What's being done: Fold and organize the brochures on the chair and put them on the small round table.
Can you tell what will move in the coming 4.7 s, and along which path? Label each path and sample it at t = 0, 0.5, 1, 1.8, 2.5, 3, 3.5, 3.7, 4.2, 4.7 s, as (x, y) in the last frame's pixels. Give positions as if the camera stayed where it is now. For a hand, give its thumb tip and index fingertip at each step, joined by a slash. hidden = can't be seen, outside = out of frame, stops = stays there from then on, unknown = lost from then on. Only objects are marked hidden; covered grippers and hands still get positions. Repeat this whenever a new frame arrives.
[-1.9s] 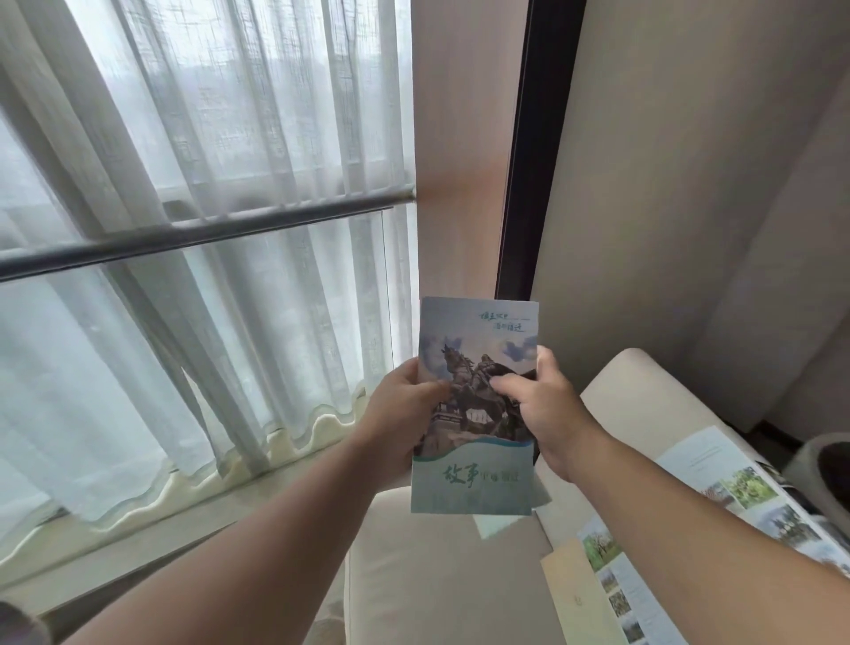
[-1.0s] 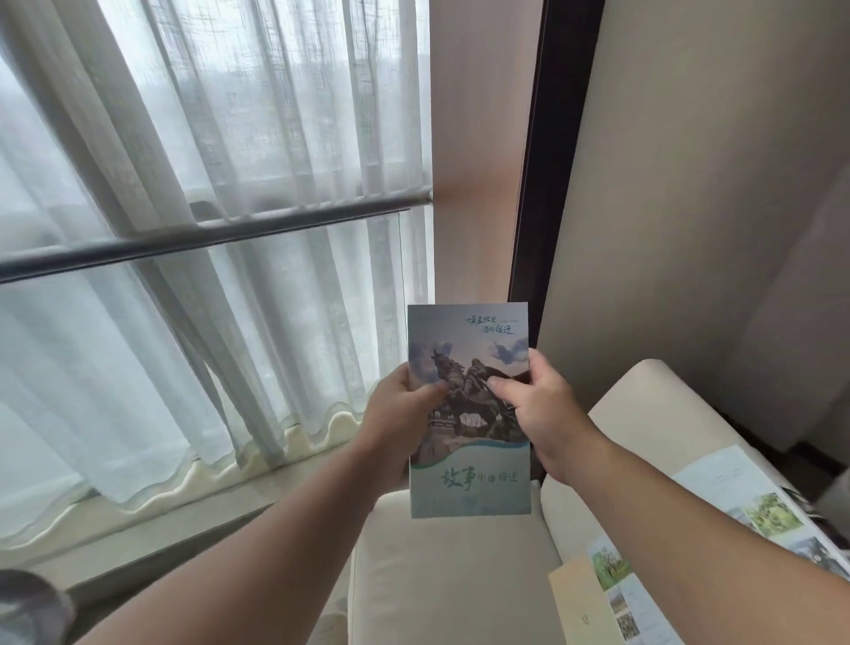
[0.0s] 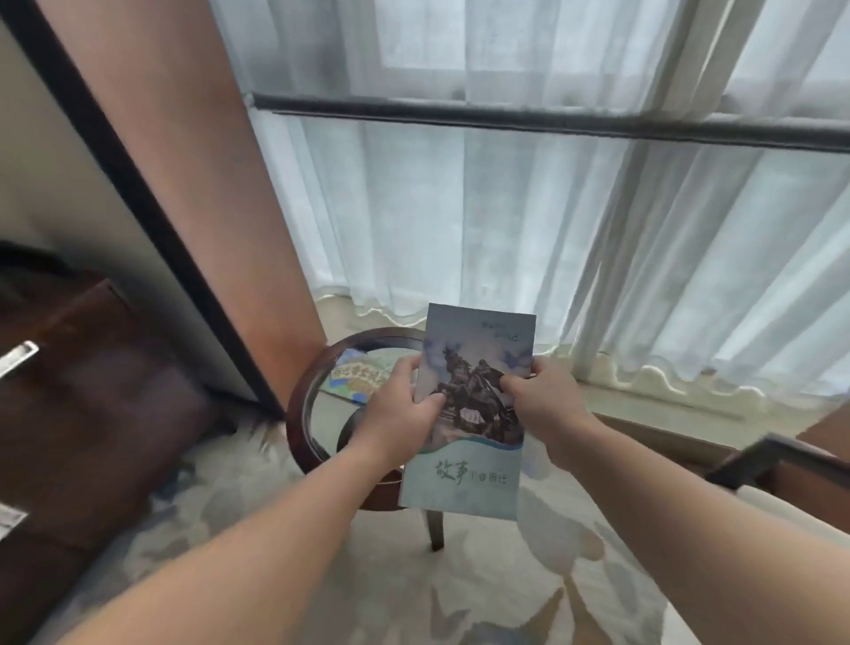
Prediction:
brochure with horse statue cover: (471, 408) (425, 364) (416, 390) (418, 405) (417, 406) (417, 408) (458, 385) (458, 385) hidden hidden
left hand: (443, 391)/(433, 360) (409, 363)/(403, 347) (407, 399)/(403, 392) (410, 411)/(407, 398) (438, 421)/(437, 399) (420, 460)/(421, 425) (553, 430)/(558, 414) (702, 496)/(704, 477) outside outside
right hand: (503, 376)/(497, 371) (460, 353)/(459, 353) (448, 404)/(451, 399) (441, 419)/(451, 414) (435, 437)/(447, 395) (430, 433)/(448, 394) (574, 441)/(597, 428) (758, 538)/(781, 525) outside unknown

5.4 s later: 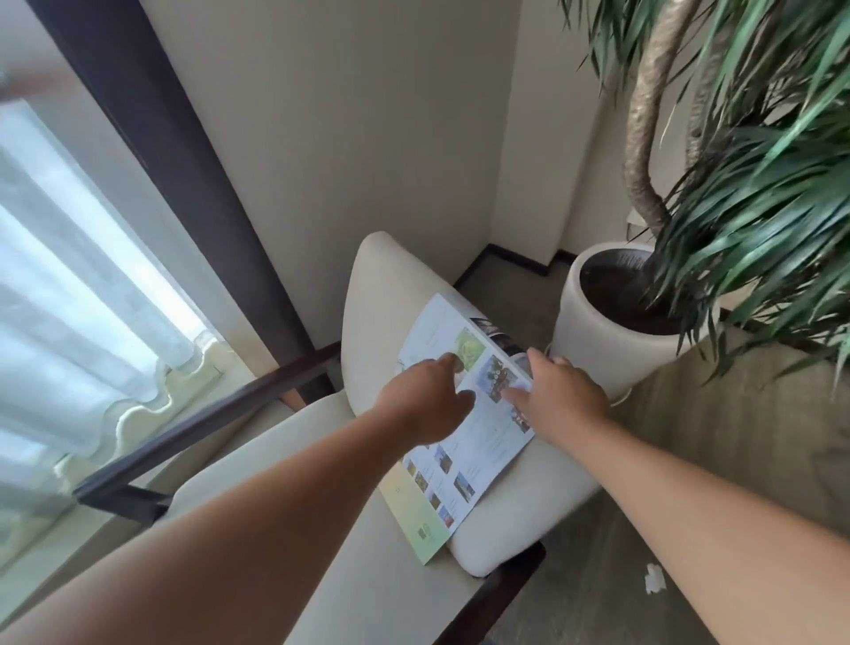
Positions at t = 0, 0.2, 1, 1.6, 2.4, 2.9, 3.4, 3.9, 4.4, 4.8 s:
brochure with blossom cover: (467, 419) (467, 422) (354, 318) (236, 332) (213, 377) (207, 370) (195, 370) (207, 382) (27, 492) outside
left hand: (467, 385)/(458, 358) (486, 337)/(448, 342) (275, 316)/(298, 281) (82, 356)/(106, 324) (61, 365)/(115, 403) (34, 372)/(66, 352) (27, 372)/(48, 364) (59, 392)/(85, 382) outside unknown
right hand: (504, 382)/(529, 355) (513, 374)/(519, 356) (465, 275)/(462, 311) (261, 311)/(253, 318) (128, 342)/(114, 335) (136, 348)/(163, 356) (156, 352)/(137, 342) (149, 363)/(158, 347) outside unknown

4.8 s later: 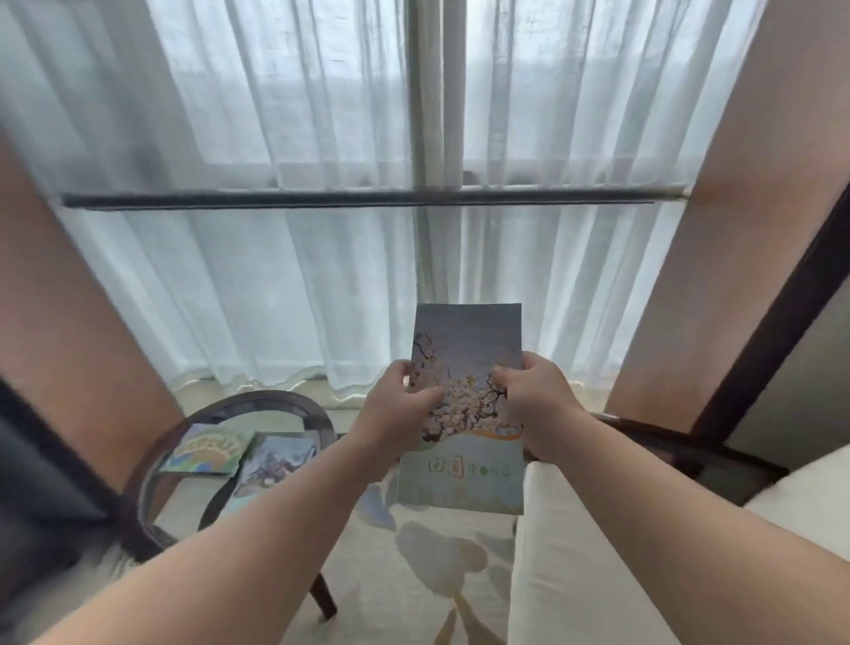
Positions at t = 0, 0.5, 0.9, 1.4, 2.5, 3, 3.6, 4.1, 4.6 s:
brochure with blossom cover: (465, 406) (240, 404) (238, 396) (250, 452) (267, 478) stops
left hand: (443, 388)/(431, 373) (221, 391)/(216, 377) (223, 389)/(218, 374) (241, 448)/(239, 429) (290, 453)/(283, 429) (280, 501)/(277, 477) (261, 499)/(254, 468) (220, 448)/(220, 441) (223, 450)/(226, 436)
right hand: (487, 368)/(481, 366) (270, 372)/(263, 372) (264, 380)/(260, 376) (268, 440)/(282, 434) (283, 485)/(294, 438) (286, 487)/(295, 438) (276, 487)/(289, 436) (246, 463)/(259, 427) (218, 432)/(238, 434)

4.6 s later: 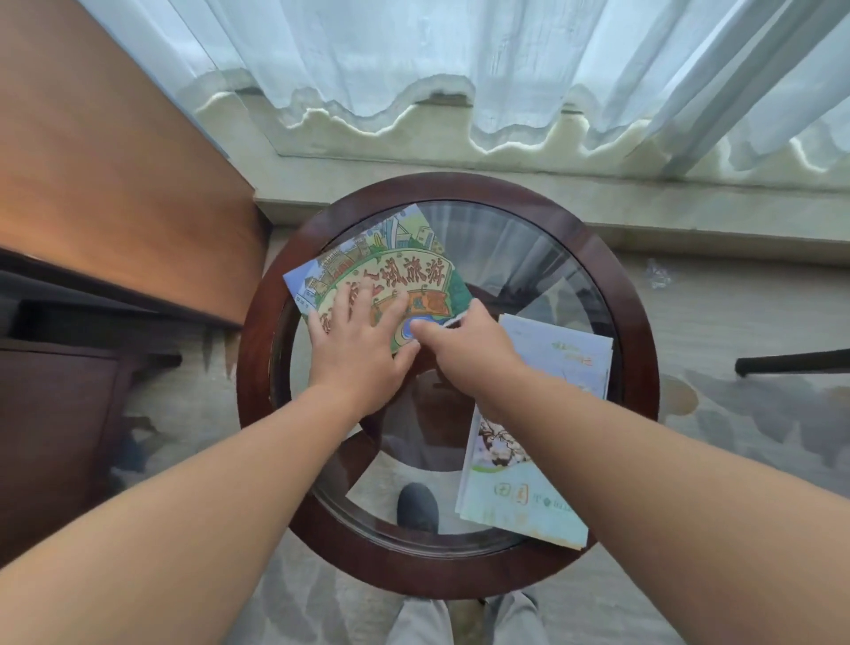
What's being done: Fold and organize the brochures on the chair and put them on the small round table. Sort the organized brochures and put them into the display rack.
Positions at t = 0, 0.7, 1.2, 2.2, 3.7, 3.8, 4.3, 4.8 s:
brochure with blossom cover: (538, 426) (538, 426) (538, 426) (536, 540) hidden hidden hidden outside
colorful cartoon tourist map brochure: (379, 293) (377, 309) (527, 372) (550, 437) hidden hidden hidden hidden
left hand: (412, 337)/(400, 293) (388, 256)/(349, 239) (503, 303)/(463, 284) (537, 405)/(508, 397) unknown
right hand: (413, 319)/(443, 308) (417, 314)/(416, 311) (591, 355)/(586, 367) (581, 413)/(607, 404) unknown

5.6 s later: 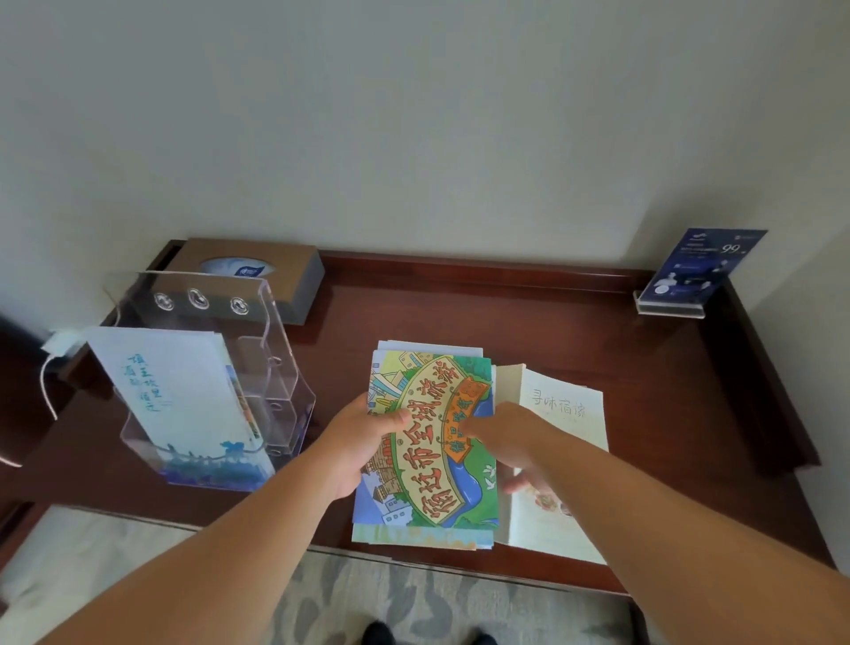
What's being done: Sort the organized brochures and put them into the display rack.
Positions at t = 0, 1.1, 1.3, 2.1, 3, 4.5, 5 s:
brochure with blossom cover: (422, 536) (434, 514) (436, 515) (421, 437) stops
colorful cartoon tourist map brochure: (428, 436) (439, 427) (441, 426) (459, 413) (459, 413) (429, 417) (436, 399)
cream brochure with food illustration: (555, 459) (555, 459) (555, 459) (654, 366) (600, 476) (607, 471) (607, 471)
left hand: (412, 413)/(414, 400) (437, 419)/(442, 390) (480, 418)/(482, 395) (643, 384)/(649, 375) (654, 463)/(624, 408) (393, 391)/(395, 392) (400, 373)/(407, 361)
right hand: (461, 420)/(464, 436) (460, 427)/(477, 424) (528, 405)/(536, 378) (631, 414)/(629, 390) (634, 520)/(639, 408) (472, 418)/(473, 420) (488, 373)/(477, 380)

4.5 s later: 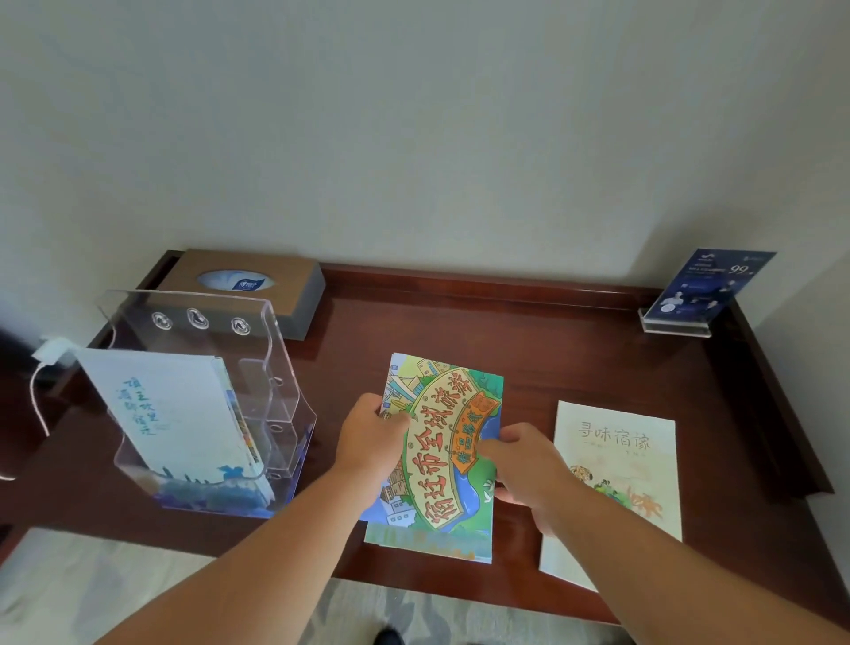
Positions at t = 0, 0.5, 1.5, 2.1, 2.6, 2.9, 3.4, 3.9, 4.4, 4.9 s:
brochure with blossom cover: (430, 541) (430, 541) (430, 541) (430, 541) (430, 541) (430, 541) (430, 541) (430, 541) (430, 541) (435, 465)
colorful cartoon tourist map brochure: (436, 442) (444, 425) (119, 385) (164, 422) (172, 445) (179, 449) (187, 454) stops
left hand: (397, 412)/(399, 413) (406, 396)/(413, 383) (75, 371)/(84, 361) (123, 404)/(92, 410) (130, 412)/(98, 428) (130, 415)/(98, 422) (131, 423)/(102, 429) (156, 446)/(142, 451) (376, 490)/(374, 456) (396, 456)/(380, 457)
right hand: (478, 441)/(480, 444) (496, 396)/(485, 403) (208, 372)/(209, 380) (240, 401)/(248, 399) (256, 417)/(239, 439) (252, 421)/(263, 428) (263, 435)/(260, 451) (266, 446)/(277, 447) (468, 505)/(494, 490) (458, 497)/(479, 483)

